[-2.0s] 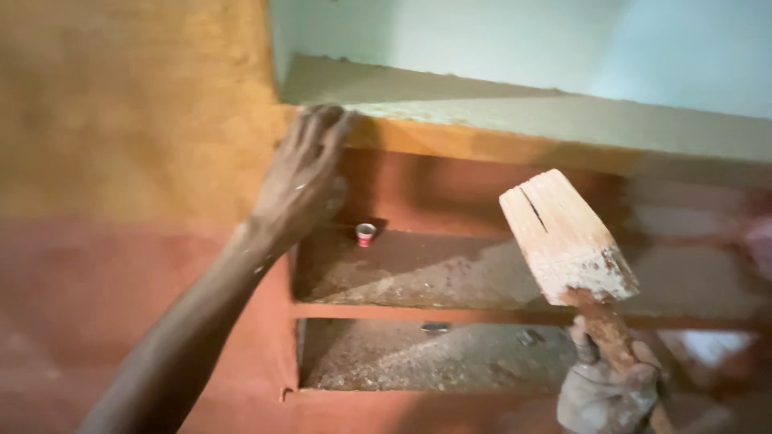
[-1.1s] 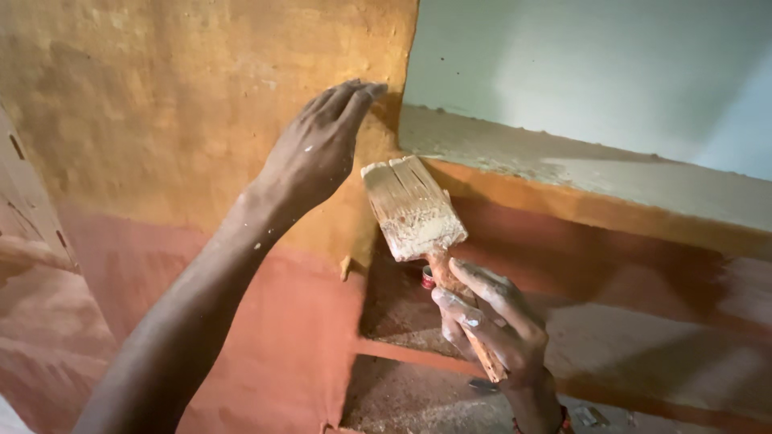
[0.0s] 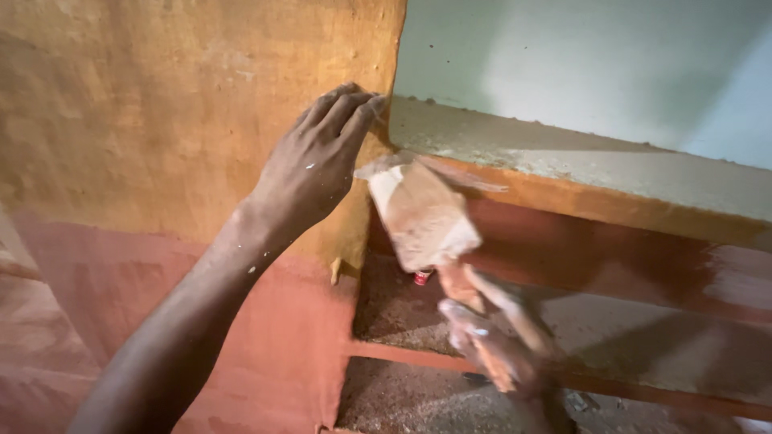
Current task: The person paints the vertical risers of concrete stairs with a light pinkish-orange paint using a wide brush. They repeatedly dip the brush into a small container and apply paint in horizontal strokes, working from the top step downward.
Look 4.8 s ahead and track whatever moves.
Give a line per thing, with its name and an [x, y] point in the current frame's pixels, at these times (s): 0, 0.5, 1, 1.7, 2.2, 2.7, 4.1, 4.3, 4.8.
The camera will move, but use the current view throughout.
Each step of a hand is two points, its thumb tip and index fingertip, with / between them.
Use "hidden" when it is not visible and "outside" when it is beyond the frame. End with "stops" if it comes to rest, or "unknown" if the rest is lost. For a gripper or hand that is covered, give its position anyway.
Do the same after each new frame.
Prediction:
wide paintbrush with wooden handle: [439, 247] [515, 275] [528, 251] [537, 272] [746, 326] [627, 273] outside outside [729, 306]
left hand: [341, 142]/[375, 92] [351, 147]/[384, 101] [375, 170]/[414, 125] [432, 162]/[469, 125] [445, 178]/[478, 139] [469, 190]/[494, 146] [486, 192]/[478, 166] [489, 195]/[479, 163] [483, 201]/[503, 155]
right hand: [468, 318]/[471, 294] [533, 360]/[540, 335] [553, 342]/[554, 313] [551, 351]/[557, 334] outside [630, 347]/[653, 334] outside outside [754, 356]/[758, 343]

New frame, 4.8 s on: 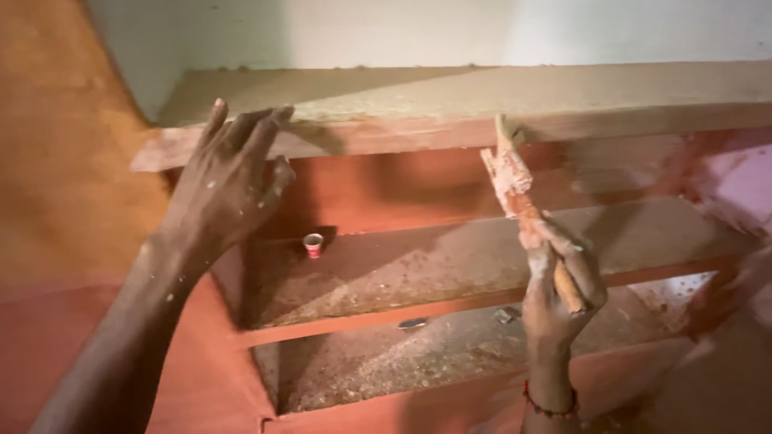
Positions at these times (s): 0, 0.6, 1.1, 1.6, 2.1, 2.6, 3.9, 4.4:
wide paintbrush with wooden handle: [519, 199] [206, 221] [219, 225] [242, 271] [247, 330] [239, 345] [328, 213] [503, 200]
left hand: [278, 159]/[282, 107] [32, 173]/[22, 108] [19, 183]/outside [80, 197]/[69, 129] [108, 226]/[96, 160] [120, 248]/[114, 178] [137, 197]/[124, 115] [193, 189]/[187, 109]
right hand: [543, 237]/[543, 225] [256, 271]/[246, 260] [263, 273]/[262, 262] [275, 319]/[273, 309] [276, 361]/[270, 350] [274, 370]/[271, 357] [376, 257]/[383, 247] [507, 250]/[516, 247]

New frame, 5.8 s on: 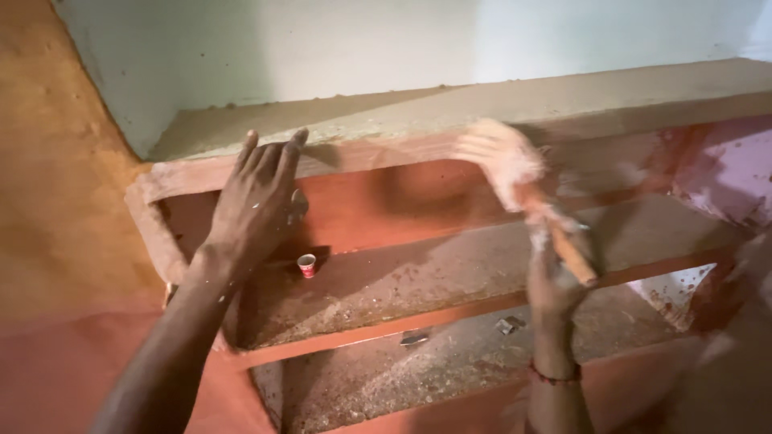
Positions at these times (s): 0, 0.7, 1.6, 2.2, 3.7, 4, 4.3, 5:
wide paintbrush with wooden handle: [526, 190] [397, 226] [503, 201] [736, 163] [735, 157] outside [701, 163] outside
left hand: [291, 192]/[297, 129] [299, 192]/[295, 123] [388, 182]/[380, 106] [419, 175]/[411, 115] [515, 173]/[517, 106] [531, 169]/[531, 95] [598, 163]/[604, 89] [600, 156]/[610, 94]
right hand: [548, 220]/[550, 216] [437, 263]/[437, 254] [543, 239]/[547, 233] [738, 187]/[750, 180] [762, 179]/[763, 172] outside [748, 194]/[744, 189] outside

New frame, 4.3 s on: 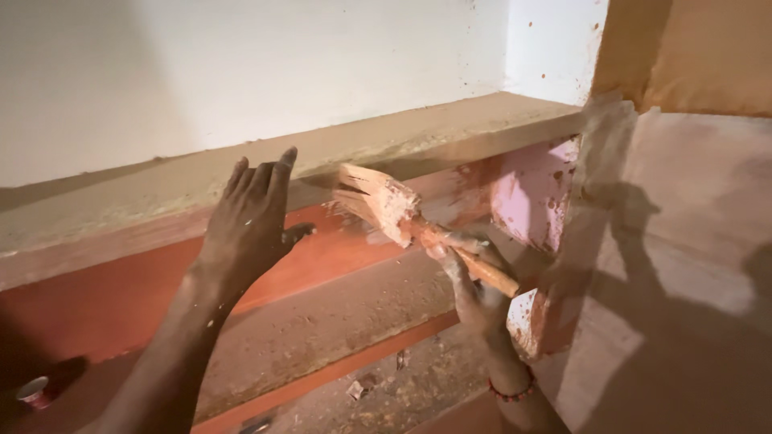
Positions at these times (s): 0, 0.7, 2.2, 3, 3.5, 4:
wide paintbrush with wooden handle: [408, 222] [518, 189] [585, 182] [513, 212] [303, 269] [414, 234]
left hand: [309, 233]/[283, 152] [325, 219]/[308, 153] [277, 241]/[244, 173] [204, 265]/[154, 182] [172, 284]/[122, 191] [142, 288]/[89, 203]
right hand: [455, 251]/[452, 246] [534, 206]/[533, 200] [598, 212]/[600, 205] [529, 239]/[533, 234] [348, 300]/[347, 290] [422, 254]/[428, 249]

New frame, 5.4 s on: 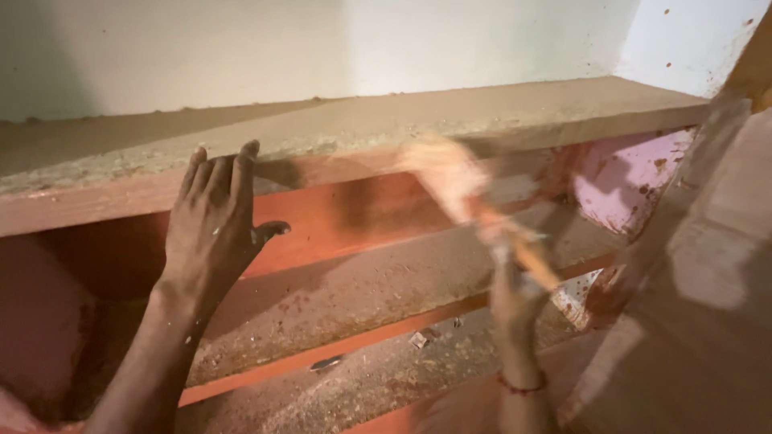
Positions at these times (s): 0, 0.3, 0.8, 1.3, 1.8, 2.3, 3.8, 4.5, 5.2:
wide paintbrush with wooden handle: [476, 207] [591, 193] [447, 213] [436, 221] [425, 225] [222, 266] [477, 197] [407, 225] [194, 254]
left hand: [286, 230]/[246, 140] [293, 232]/[242, 140] [265, 231]/[210, 130] [209, 241]/[162, 139] [120, 249]/[56, 141] [90, 260]/[24, 144] [104, 264]/[13, 160] [47, 268]/outside outside
right hand: [505, 237]/[495, 232] [588, 212]/[595, 210] [478, 235]/[473, 229] [445, 246]/[451, 241] [442, 256]/[450, 254] [274, 303]/[275, 293] [488, 232]/[492, 225] [417, 268]/[424, 270] [225, 288]/[226, 273]

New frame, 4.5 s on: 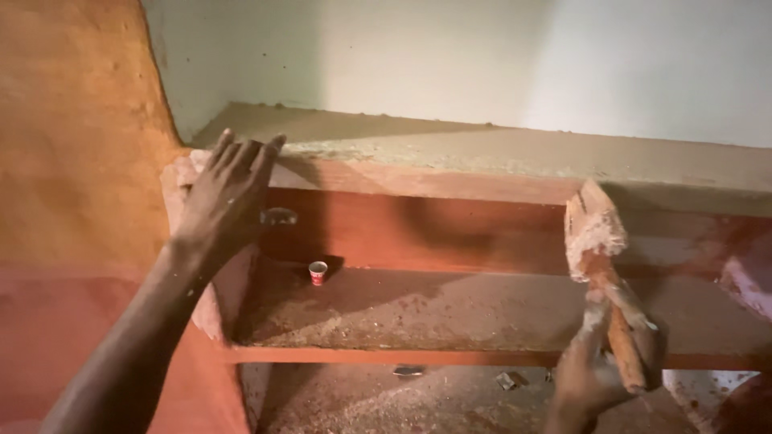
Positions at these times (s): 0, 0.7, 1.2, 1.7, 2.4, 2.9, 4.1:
wide paintbrush with wooden handle: [596, 259] [415, 237] [401, 245] [445, 251] [274, 230] [388, 244] [226, 222]
left hand: [291, 221]/[275, 133] [251, 226]/[234, 123] [256, 220]/[236, 124] [241, 220]/[217, 121] [205, 220]/[183, 114] [211, 221]/[188, 122] [108, 172]/[101, 96]
right hand: [598, 303]/[606, 306] [435, 271]/[441, 259] [412, 288]/[412, 276] [456, 296]/[465, 275] [305, 264]/[301, 259] [396, 281]/[398, 273] [258, 263]/[255, 255]

